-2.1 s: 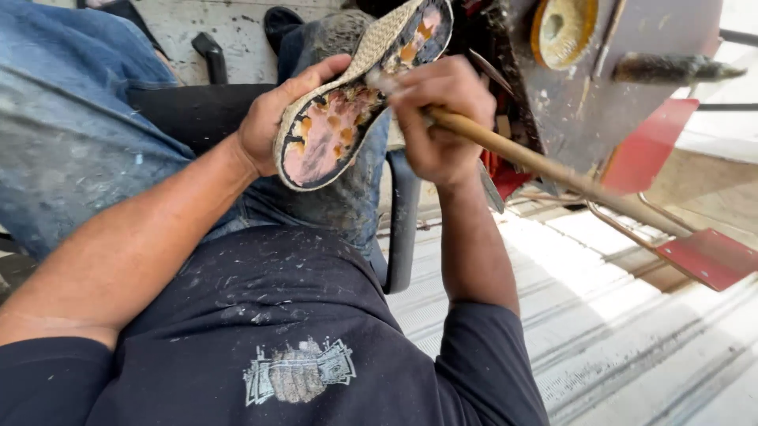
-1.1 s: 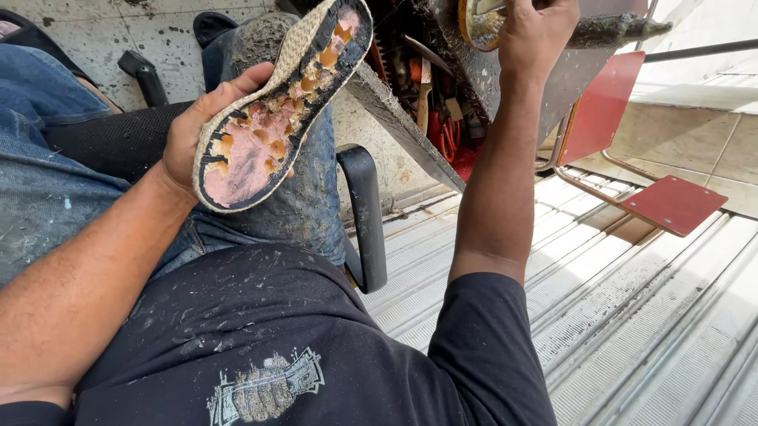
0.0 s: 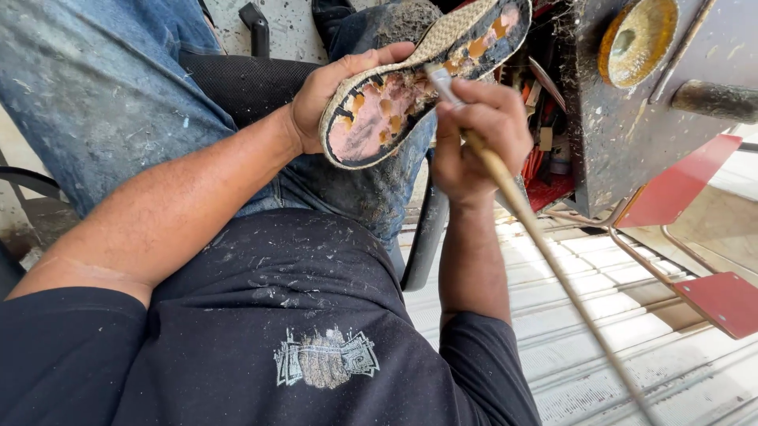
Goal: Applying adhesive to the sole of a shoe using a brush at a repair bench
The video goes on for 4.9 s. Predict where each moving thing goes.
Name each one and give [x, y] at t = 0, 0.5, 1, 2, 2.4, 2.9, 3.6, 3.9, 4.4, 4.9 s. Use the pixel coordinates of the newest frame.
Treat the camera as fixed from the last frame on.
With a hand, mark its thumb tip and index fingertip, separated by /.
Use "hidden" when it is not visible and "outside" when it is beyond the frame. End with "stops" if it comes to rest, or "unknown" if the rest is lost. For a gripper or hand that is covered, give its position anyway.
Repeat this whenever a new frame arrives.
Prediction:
woven wedge shoe with pink and black sole: [420, 83] [424, 74] [417, 83] [423, 92] [423, 89] [417, 86] [397, 85] [425, 86] [436, 84] [439, 73]
long wooden-handled brush: [527, 219] [524, 226] [651, 145] [491, 190] [647, 147] [541, 181] outside [624, 44] [689, 172] [511, 197]
left hand: [378, 54]/[413, 47] [377, 54]/[413, 47] [373, 58]/[413, 52] [380, 64]/[414, 57] [376, 68]/[413, 58] [378, 66]/[413, 57] [335, 172]/[355, 41] [374, 156]/[386, 46] [383, 151]/[389, 49] [388, 165]/[390, 52]
right hand: [439, 104]/[451, 112] [418, 107]/[429, 116] [534, 32]/[544, 44] [434, 122]/[442, 136] [514, 79]/[527, 100] [438, 110]/[445, 121] [648, 40]/[648, 80] [660, 26]/[663, 32] [624, 95]/[633, 105] [394, 112]/[406, 118]

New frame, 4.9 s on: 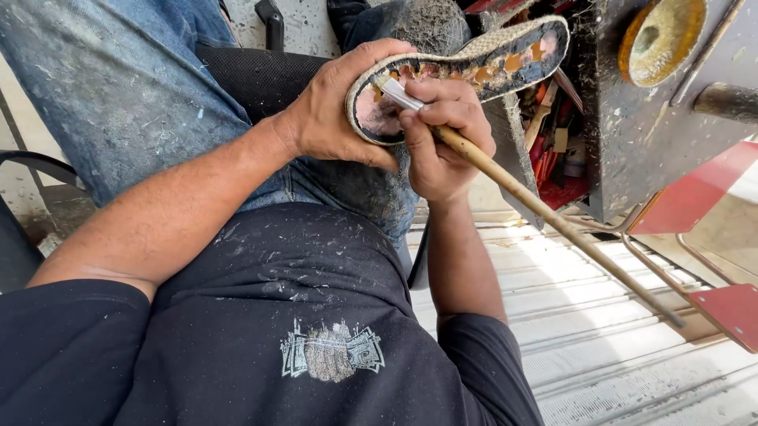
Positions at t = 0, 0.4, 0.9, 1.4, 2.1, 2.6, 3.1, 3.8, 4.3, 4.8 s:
woven wedge shoe with pink and black sole: [456, 71] [458, 78] [457, 74] [449, 86] [459, 78] [457, 88] [455, 80] [445, 86] [439, 91] [438, 96]
long wooden-handled brush: [527, 199] [526, 218] [543, 230] [622, 205] [553, 217] [509, 185] [617, 203] [742, 192] outside [713, 110]
left hand: [401, 163]/[406, 49] [402, 156]/[409, 55] [400, 157]/[408, 55] [395, 154]/[405, 54] [403, 152]/[409, 56] [403, 154]/[411, 55] [399, 154]/[408, 57] [389, 153]/[406, 55] stops
right hand: [409, 109]/[421, 116] [420, 105]/[431, 113] [443, 99]/[453, 108] [554, 70]/[558, 83] [406, 120]/[418, 132] [432, 116]/[441, 145] [481, 106]/[490, 120] [612, 90]/[623, 108] [660, 37]/[678, 37] unknown

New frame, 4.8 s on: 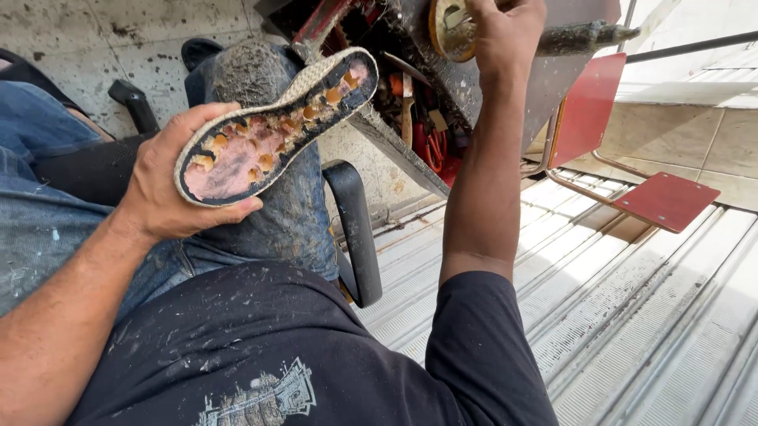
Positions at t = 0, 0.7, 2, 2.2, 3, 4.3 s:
woven wedge shoe with pink and black sole: [278, 128] [277, 111] [281, 109] [277, 111] [284, 122] [138, 118]
long wooden-handled brush: [512, 61] [388, 174] [379, 217] [378, 169] [414, 203] [610, 83]
left hand: [254, 201]/[226, 103] [259, 198]/[217, 102] [256, 195]/[216, 104] [258, 196]/[218, 107] [267, 200]/[224, 108] [9, 138]/[83, 43]

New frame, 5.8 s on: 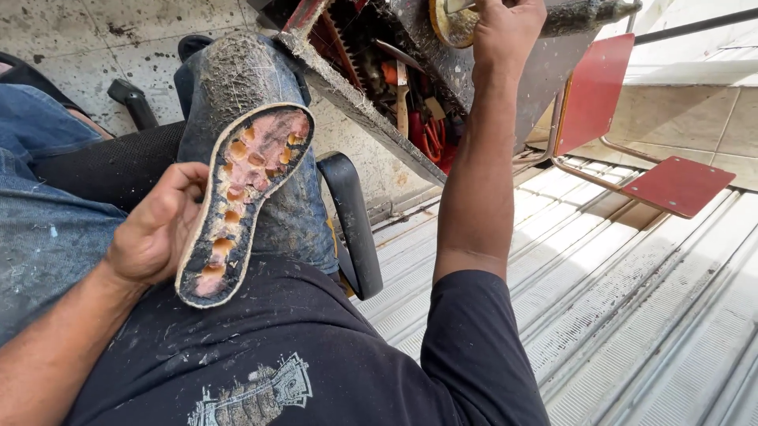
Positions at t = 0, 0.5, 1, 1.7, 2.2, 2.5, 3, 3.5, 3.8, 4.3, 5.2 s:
woven wedge shoe with pink and black sole: [243, 201] [224, 181] [243, 186] [247, 183] [250, 185] [247, 184] [244, 185] [219, 158] [217, 165] stops
long wooden-handled brush: hidden [585, 68] [415, 202] [440, 178] [435, 161] [442, 148] [441, 171] [597, 136] [637, 26] [491, 40] [471, 99]
glue-crusted bottle with nozzle: [578, 15] [578, 15] [578, 15] [578, 15] [578, 15] [578, 15] [578, 15] [578, 15] [578, 15] [578, 15] [498, 17]
left hand: [176, 200]/[214, 175] [212, 274]/[185, 165] [232, 236]/[212, 185] [239, 242]/[211, 183] [237, 229]/[216, 182] [242, 239]/[214, 180] [234, 232]/[209, 179] [200, 204]/[164, 151] [208, 216]/[168, 154] [201, 214]/[162, 151] [202, 215]/[170, 155]

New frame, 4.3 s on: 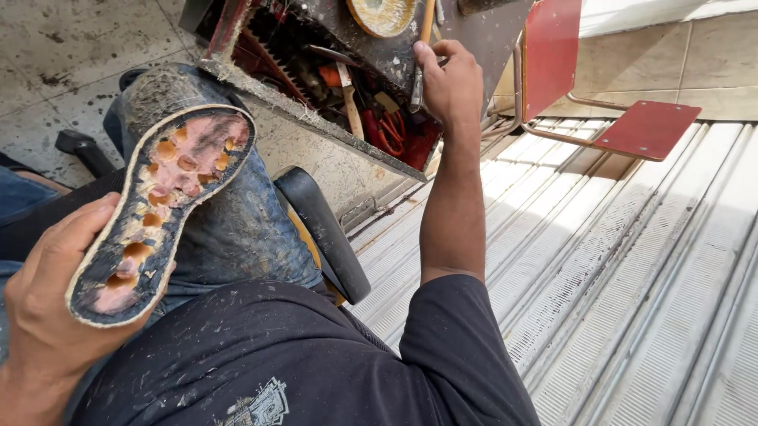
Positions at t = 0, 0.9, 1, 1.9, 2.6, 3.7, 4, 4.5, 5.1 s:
woven wedge shoe with pink and black sole: [163, 207] [169, 205] [168, 206] [169, 203] [167, 205] [172, 200] [180, 199] [181, 197] [175, 206]
long wooden-handled brush: [426, 24] [419, 86] [419, 86] [419, 86] [419, 86] [559, 82] outside outside outside
glue-crusted bottle with nozzle: [483, 4] outside outside outside [514, 9] [511, 23] stops
left hand: [163, 258]/[103, 205] [163, 259]/[113, 208] [160, 257]/[114, 208] [159, 257]/[117, 209] [177, 270]/[116, 211] [160, 250]/[116, 203] [162, 248]/[126, 202] [159, 247]/[121, 199] [159, 257]/[121, 211]
right hand: [418, 43]/[421, 58] [445, 14]/outside [448, 11]/outside [450, 18]/outside [489, 7]/[514, 11] [444, 31]/[455, 32] outside/[407, 11] outside outside

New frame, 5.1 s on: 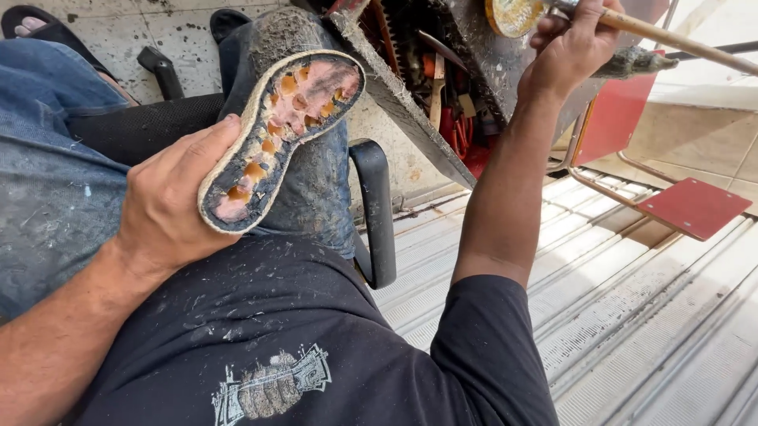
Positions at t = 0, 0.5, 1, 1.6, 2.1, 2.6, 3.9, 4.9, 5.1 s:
long wooden-handled brush: [663, 35] [489, 143] [490, 158] [480, 154] [523, 150] [492, 146] [515, 107] [675, 13] [609, 67]
right hand: outside [342, 96]/[365, 95] [362, 75]/[376, 84] [353, 71]/[370, 79] [371, 86]/[384, 95] [347, 82]/[356, 92] [350, 94]/[370, 101] outside [545, 20]/[546, 30]

